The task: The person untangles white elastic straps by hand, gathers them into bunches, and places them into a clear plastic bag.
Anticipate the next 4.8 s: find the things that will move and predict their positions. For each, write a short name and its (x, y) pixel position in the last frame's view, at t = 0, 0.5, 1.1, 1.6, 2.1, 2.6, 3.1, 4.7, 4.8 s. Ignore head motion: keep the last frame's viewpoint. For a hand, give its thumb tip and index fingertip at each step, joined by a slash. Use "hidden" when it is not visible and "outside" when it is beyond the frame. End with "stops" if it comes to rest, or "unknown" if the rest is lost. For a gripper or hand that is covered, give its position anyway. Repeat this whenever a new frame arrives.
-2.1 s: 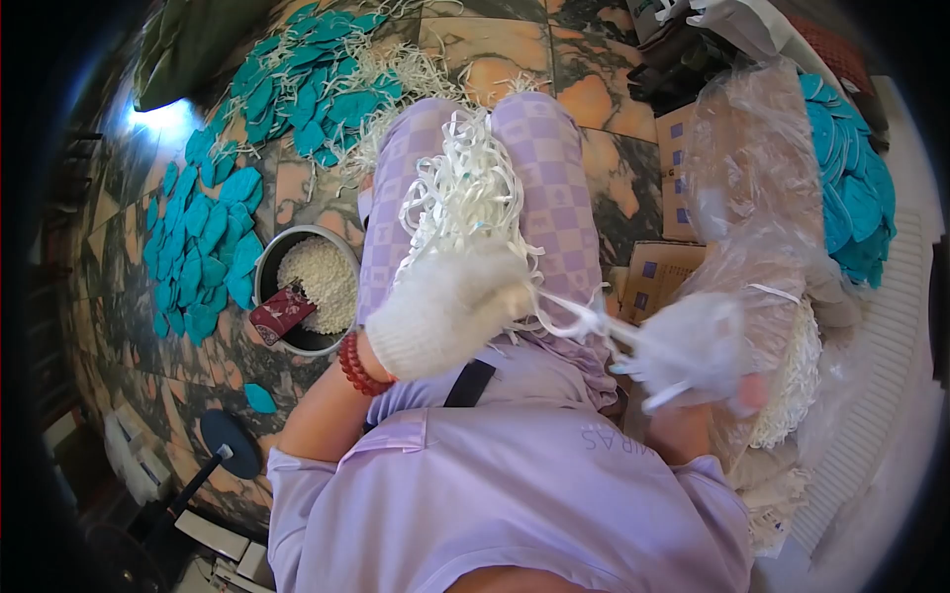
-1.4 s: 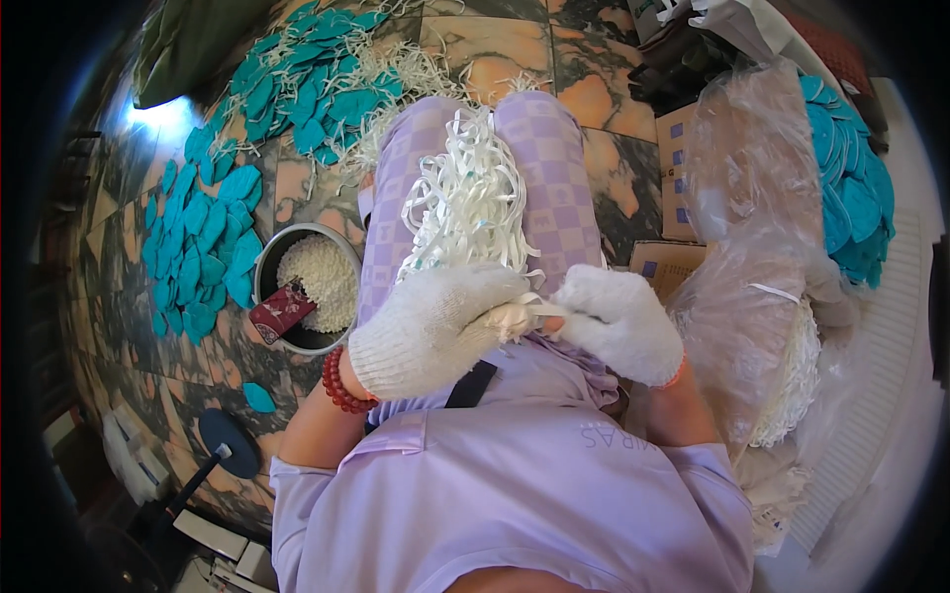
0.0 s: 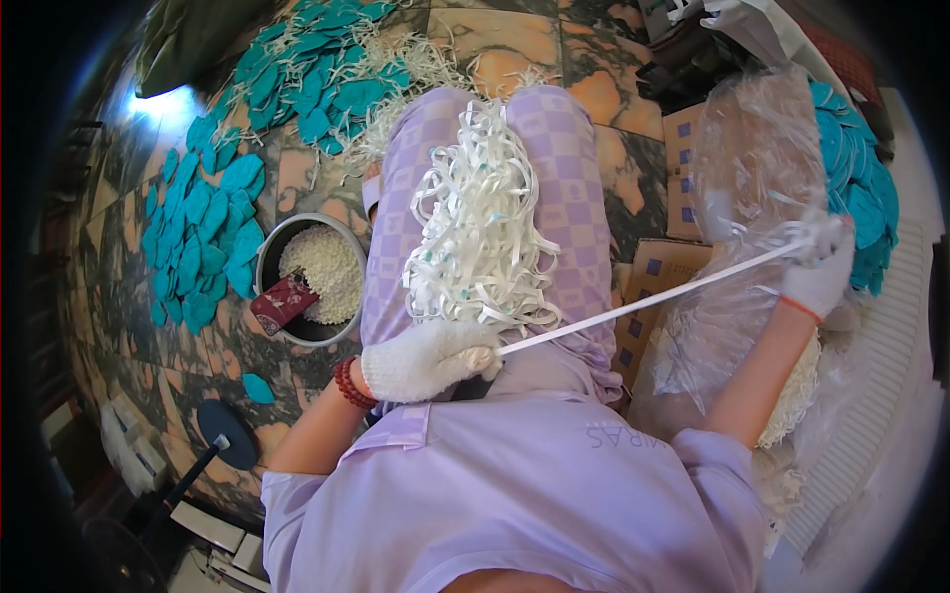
bunch of white elastic straps: (698, 282) (650, 287) (587, 281) (603, 278) (720, 284) (746, 275) (714, 271) hidden hidden
left hand: (489, 358)/(490, 371) (470, 334)/(481, 347) (485, 297)/(486, 237) (557, 330)/(542, 330) (524, 351)/(525, 362) (485, 369)/(467, 385) (483, 358)/(480, 376) (359, 271)/(364, 307) (342, 259)/(348, 293)
right hand: (842, 220)/(831, 224) (657, 246)/(665, 212) (592, 290)/(591, 288) (641, 248)/(628, 247) (826, 247)/(811, 242) (843, 238)/(840, 220) (826, 216)/(816, 216) (902, 404)/(913, 403) (884, 396)/(900, 392)

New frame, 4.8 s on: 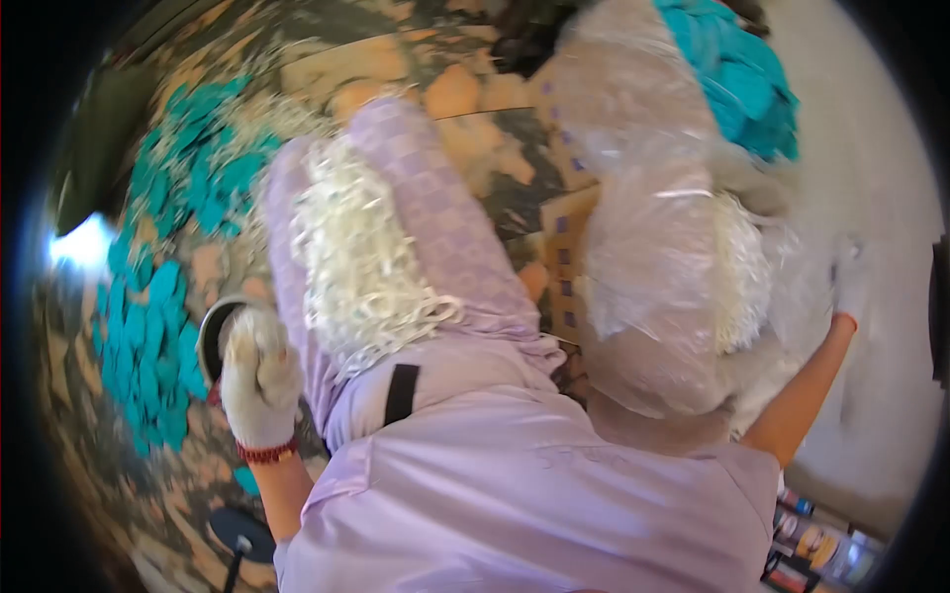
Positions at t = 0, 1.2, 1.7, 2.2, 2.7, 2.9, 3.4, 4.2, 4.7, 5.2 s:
bunch of white elastic straps: hidden (397, 178) (399, 273) (435, 262) (532, 244) (506, 232) (444, 213) (546, 175) (556, 189) (499, 256)
left hand: (246, 324)/(261, 352) (274, 311)/(265, 298) (409, 290)/(376, 182) (444, 296)/(460, 303) (476, 351)/(457, 358) (459, 338)/(457, 346) (427, 262)/(451, 294) (427, 369)/(432, 400) (415, 374)/(427, 392) (379, 276)/(436, 281)
right hand: (842, 251)/(858, 240) (407, 196)/(407, 203) (425, 266)/(403, 254) (436, 258)/(426, 252) (641, 76)/(650, 139) (591, 67)/(606, 125) (448, 166)/(452, 209) (638, 50)/(645, 76) (682, 41)/(685, 66) (667, 30)/(668, 105)

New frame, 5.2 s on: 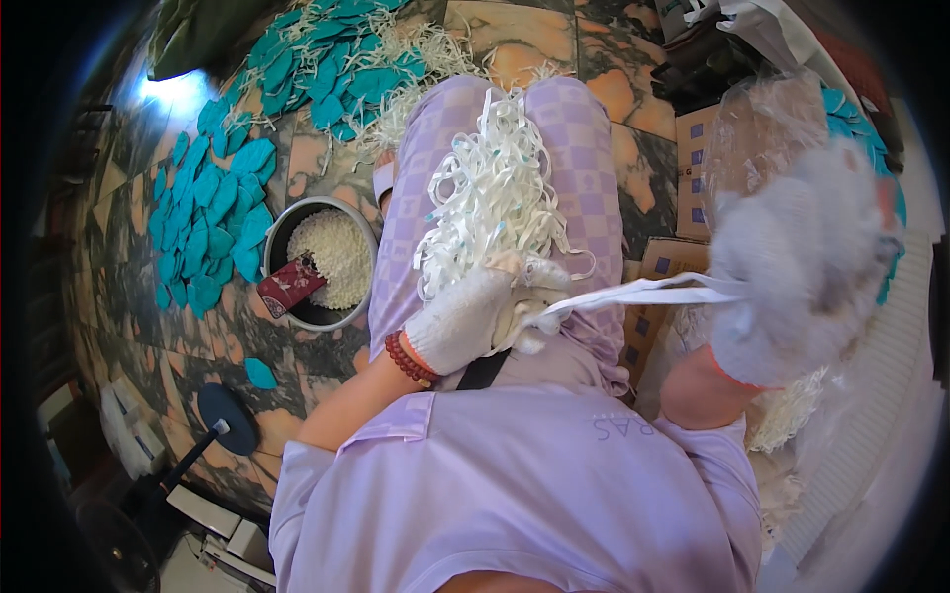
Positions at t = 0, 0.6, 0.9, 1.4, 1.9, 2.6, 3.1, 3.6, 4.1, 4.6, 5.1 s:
bunch of white elastic straps: (661, 292) (733, 270) (578, 256) (628, 311) (758, 288) (552, 229) (603, 304) (727, 285) (638, 268) (544, 291) (707, 262)
left hand: (515, 251)/(558, 276) (508, 282)/(508, 313) (515, 290)/(523, 307) (563, 337)/(562, 323) (506, 352)/(499, 346) (505, 307)/(519, 299) (557, 324)/(575, 300) (522, 345)/(520, 340) (505, 283)/(514, 287) (509, 297)/(510, 290) (498, 349)/(486, 359)
right hand: (879, 197)/(852, 250) (779, 296)/(797, 272) (586, 263)/(585, 249) (619, 313)/(628, 303) (847, 279)/(844, 272) (565, 230)/(553, 206) (586, 301)/(580, 294) (826, 264)/(812, 279) (690, 281)/(682, 233) (557, 304)/(545, 299) (781, 249)/(771, 261)

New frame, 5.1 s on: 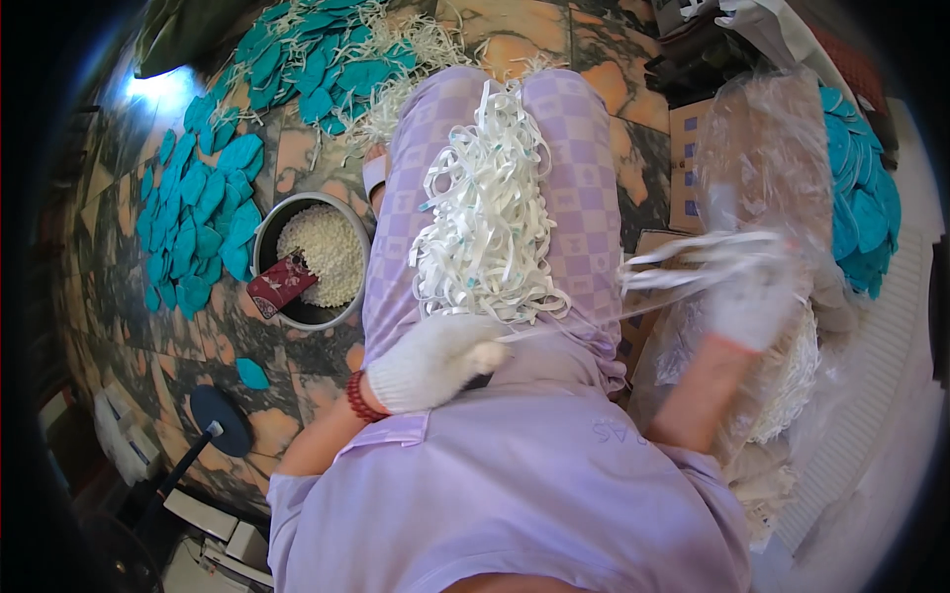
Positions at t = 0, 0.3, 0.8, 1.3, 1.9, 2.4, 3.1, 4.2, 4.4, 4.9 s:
bunch of white elastic straps: (712, 262) (751, 277) (582, 312) (612, 324) (593, 339) (682, 293) (579, 288) (636, 296) (651, 280) (741, 259)
left hand: (500, 348)/(486, 357) (485, 337)/(489, 356) (503, 342)/(502, 357) (575, 345)/(571, 328) (557, 339)/(541, 342) (523, 364)/(506, 371) (470, 324)/(468, 350) (573, 336)/(558, 330) (550, 355)/(531, 350) (487, 381)/(478, 379)
right hand: (783, 251)/(773, 263) (804, 268)/(796, 260) (571, 312)/(582, 296) (602, 339)/(601, 330) (585, 342)/(580, 322) (781, 280)/(758, 310) (555, 303)/(557, 283) (654, 264)/(640, 271) (701, 237)/(700, 246) (802, 247)/(797, 234)

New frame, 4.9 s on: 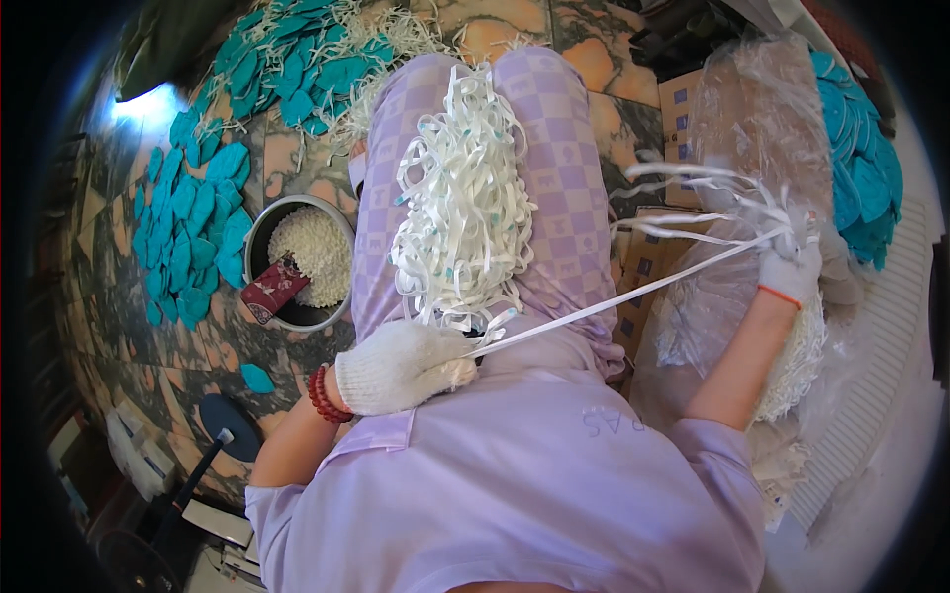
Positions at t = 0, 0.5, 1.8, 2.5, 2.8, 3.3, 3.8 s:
bunch of white elastic straps: (735, 230) (615, 247) (812, 301) (813, 357) hidden hidden hidden
left hand: (474, 374)/(466, 372) (497, 296)/(499, 330) (509, 330)/(504, 312) (486, 275)/(483, 287) (469, 274)/(483, 264) (472, 282)/(483, 285) (470, 258)/(490, 275)
right hand: (800, 215)/(794, 201) (701, 179)/(671, 213) (868, 314)/(857, 274) (838, 374)/(850, 353) (760, 364)/(755, 349) (552, 308)/(545, 294) (506, 315)/(499, 276)

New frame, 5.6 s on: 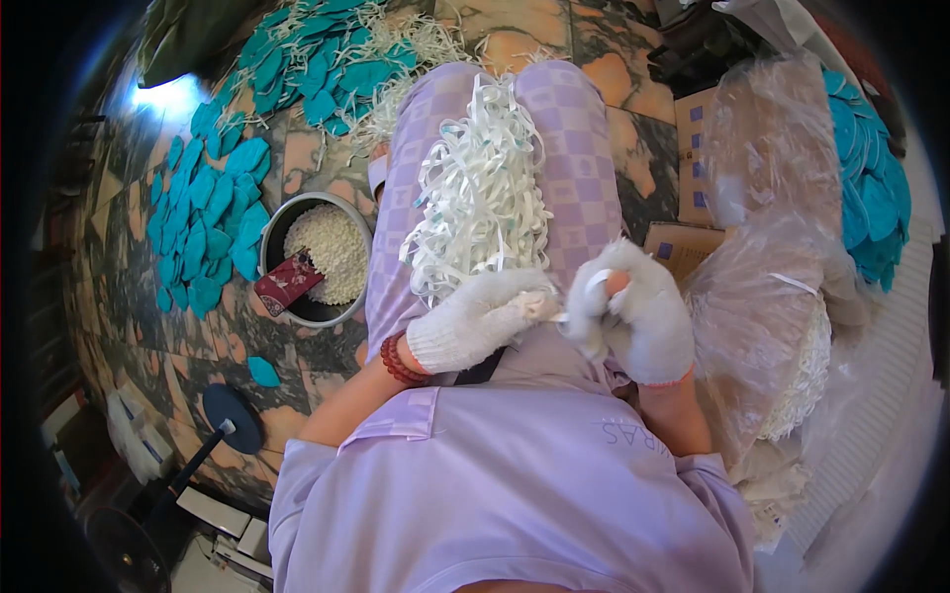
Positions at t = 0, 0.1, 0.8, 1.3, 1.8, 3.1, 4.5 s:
bunch of white elastic straps: (582, 299) (624, 292) (569, 253) (581, 275) (718, 270) (729, 243) (606, 201)
left hand: (543, 304)/(553, 308) (526, 308)/(527, 330) (462, 297)/(452, 332) (500, 284)/(508, 279) (573, 320)/(563, 317) (537, 356)/(531, 358) (526, 273)/(537, 290)
right hand: (620, 273)/(605, 289) (733, 240)/(716, 268) (546, 278)/(555, 262) (601, 297)/(597, 297) (728, 265)/(710, 264) (789, 213)/(782, 259) (636, 174)/(620, 212)

